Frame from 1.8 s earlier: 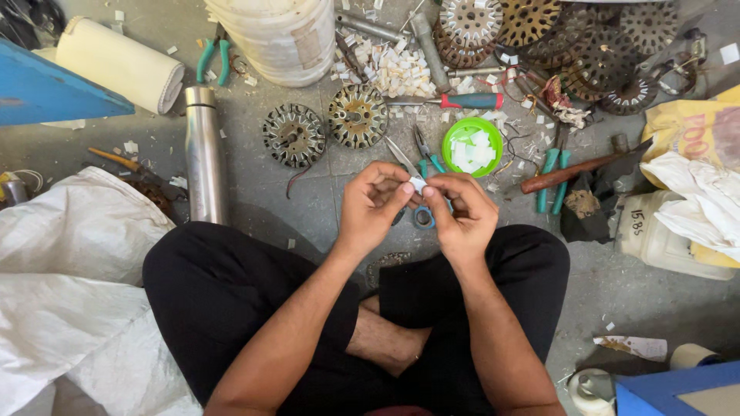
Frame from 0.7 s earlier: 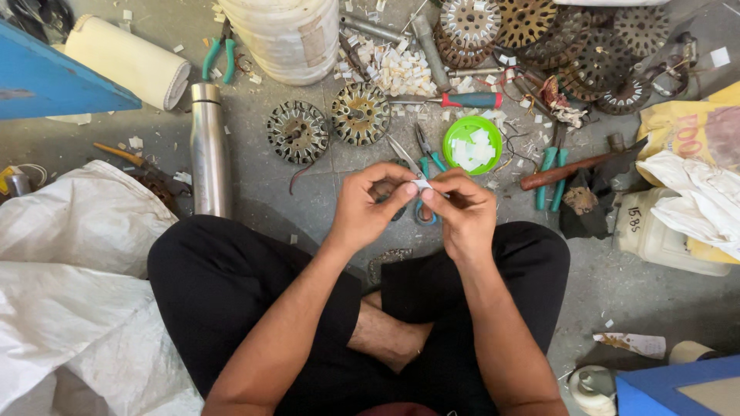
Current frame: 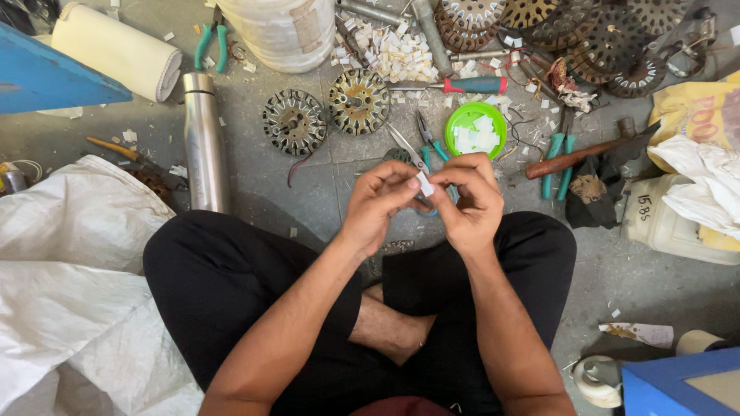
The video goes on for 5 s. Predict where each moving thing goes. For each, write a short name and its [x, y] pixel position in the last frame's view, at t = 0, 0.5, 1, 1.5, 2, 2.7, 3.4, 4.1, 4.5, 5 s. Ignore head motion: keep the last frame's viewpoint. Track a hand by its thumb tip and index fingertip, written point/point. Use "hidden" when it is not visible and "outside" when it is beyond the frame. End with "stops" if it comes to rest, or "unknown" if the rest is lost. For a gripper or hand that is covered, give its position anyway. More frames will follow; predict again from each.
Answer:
small white paper piece: [424, 184] [431, 179] [423, 177] [420, 186] [423, 181] [401, 170] hidden hidden hidden hidden
left hand: [413, 184]/[420, 180] [430, 192]/[426, 178] [417, 177]/[416, 169] [415, 182]/[413, 186] [417, 182]/[417, 181] [390, 169]/[390, 163] [389, 167]/[388, 159] [404, 170]/[383, 157] [405, 173]/[380, 146] [409, 164]/[400, 150]
right hand: [428, 186]/[434, 177] [441, 181]/[445, 176] [431, 183]/[434, 173] [425, 189]/[429, 187] [425, 184]/[426, 170] [409, 173]/[409, 165] [411, 172]/[409, 167] [481, 134]/[484, 121] [481, 140]/[489, 127] [475, 136]/[487, 122]

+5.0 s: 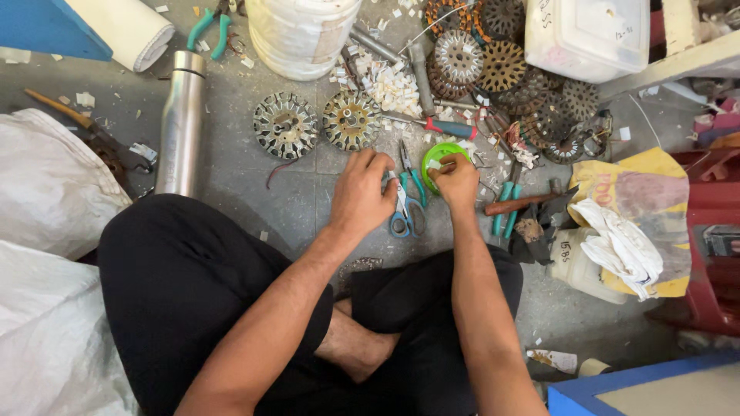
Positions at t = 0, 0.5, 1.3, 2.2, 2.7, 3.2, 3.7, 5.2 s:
blue-handled scissors: [401, 196] [401, 196] [401, 196] [407, 192] [422, 195] [401, 203] [400, 203] [404, 207]
small white paper piece: [434, 165] [433, 163] [422, 202] [403, 164] [377, 145] [377, 135] [373, 136] [371, 138]
left hand: [394, 182]/[389, 168] [394, 182]/[392, 173] [414, 203]/[414, 197] [400, 165]/[402, 152] [385, 152]/[376, 136] [379, 142]/[372, 127] [374, 142]/[368, 135] [372, 145]/[366, 134]
right hand: [432, 172]/[443, 163] [435, 168]/[444, 164] [427, 207]/[430, 197] [405, 223]/[418, 211] [427, 247]/[405, 221] [412, 261]/[392, 246] [407, 264]/[392, 248] [415, 264]/[404, 252]

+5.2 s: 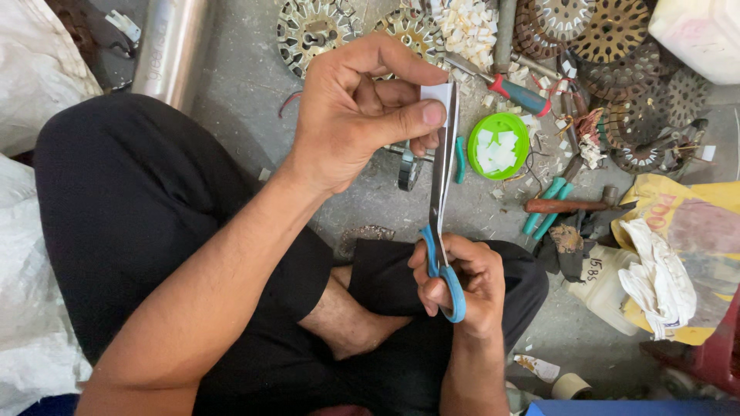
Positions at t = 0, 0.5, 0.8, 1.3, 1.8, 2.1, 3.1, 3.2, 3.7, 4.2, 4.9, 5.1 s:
blue-handled scissors: [437, 206] [436, 207] [437, 209] [475, 201] [447, 209] [446, 211] [443, 210] [444, 211] [441, 212] [438, 211] [475, 175] [475, 175]
small white paper piece: [435, 102] [434, 102] [435, 107] [439, 101] [440, 108] [441, 108] [438, 108] [437, 108] [432, 111] [426, 107] [443, 171] [444, 179]
left hand: [433, 113]/[428, 93] [430, 113]/[427, 97] [436, 115]/[433, 94] [436, 114]/[435, 80] [437, 116]/[439, 90] [438, 114]/[440, 90] [436, 113]/[437, 90] [436, 114]/[437, 91] [431, 115]/[430, 98] [425, 113]/[425, 92] [438, 170]/[445, 154] [440, 176]/[445, 166]
right hand: [431, 288]/[417, 260] [436, 292]/[416, 263] [439, 291]/[417, 262] [478, 276]/[439, 239] [446, 294]/[421, 253] [438, 291]/[418, 256] [436, 287]/[423, 260] [436, 288]/[424, 260] [436, 289]/[427, 263] [429, 285]/[426, 262] [461, 183]/[468, 173] [451, 187]/[457, 177]

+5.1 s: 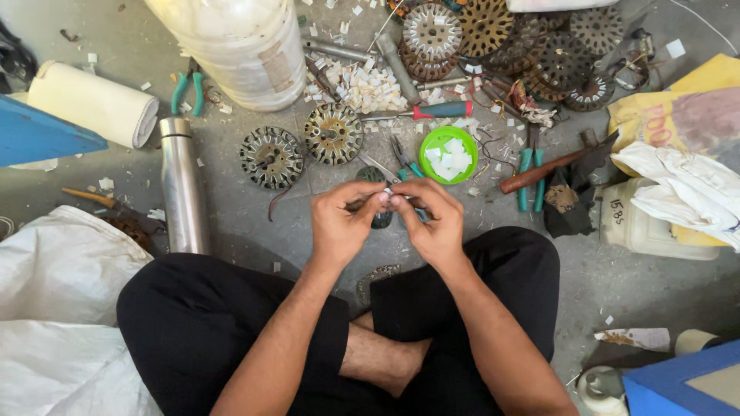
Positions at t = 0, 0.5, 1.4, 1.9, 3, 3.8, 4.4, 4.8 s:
small white paper piece: [388, 194] [391, 196] [397, 200] [397, 204] [402, 206] [403, 217] [385, 187] [371, 194]
left hand: [383, 194]/[383, 185] [388, 198]/[382, 190] [393, 202]/[393, 192] [390, 202]/[394, 196] [398, 207]/[393, 199] [399, 223]/[393, 219] [363, 174]/[353, 164] [360, 183]/[357, 183]
right hand: [398, 196]/[397, 187] [395, 199]/[396, 196] [403, 206]/[406, 196] [404, 203]/[405, 197] [411, 210]/[414, 203] [407, 217]/[410, 215] [389, 196]/[392, 180] [379, 196]/[378, 189]

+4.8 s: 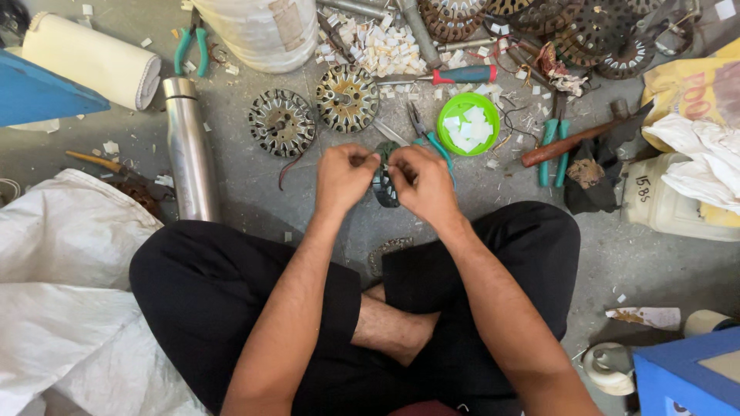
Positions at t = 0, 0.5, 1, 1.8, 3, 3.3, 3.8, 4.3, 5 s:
small white paper piece: hidden hidden hidden hidden [410, 174] [403, 185] [408, 179] [375, 154] [316, 134]
left hand: [374, 156]/[371, 156] [375, 158]/[371, 154] [378, 161]/[374, 157] [383, 155]/[375, 145] [410, 172]/[410, 156] [394, 174]/[402, 141] [400, 178]/[405, 171] [368, 151]/[365, 151] [317, 141]/[311, 126]
right hand: [395, 170]/[393, 163] [394, 174]/[394, 166] [390, 176]/[390, 174] [457, 129]/[463, 127] [415, 181]/[423, 164] [414, 197]/[419, 183] [416, 179]/[422, 172] [416, 175]/[423, 161] [433, 171]/[445, 154]

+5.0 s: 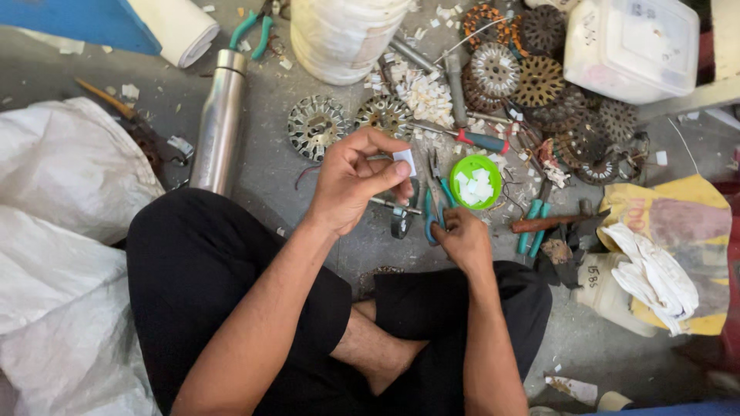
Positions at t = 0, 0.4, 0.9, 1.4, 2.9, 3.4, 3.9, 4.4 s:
blue-handled scissors: [436, 191] [403, 229] [410, 222] [409, 222] [412, 225] [414, 227] [432, 214] [418, 220]
left hand: [404, 167]/[403, 153] [394, 164]/[396, 148] [393, 161]/[387, 149] [395, 160]/[391, 150] [395, 164]/[392, 149] [393, 162]/[390, 152] [391, 158]/[385, 143] [393, 156]/[393, 132]
right hand: [432, 227]/[444, 216] [428, 293]/[400, 264] [429, 293]/[409, 266] [424, 290]/[410, 264] [431, 290]/[419, 270] [432, 289]/[422, 271] [456, 273]/[425, 254] [442, 283]/[418, 263]

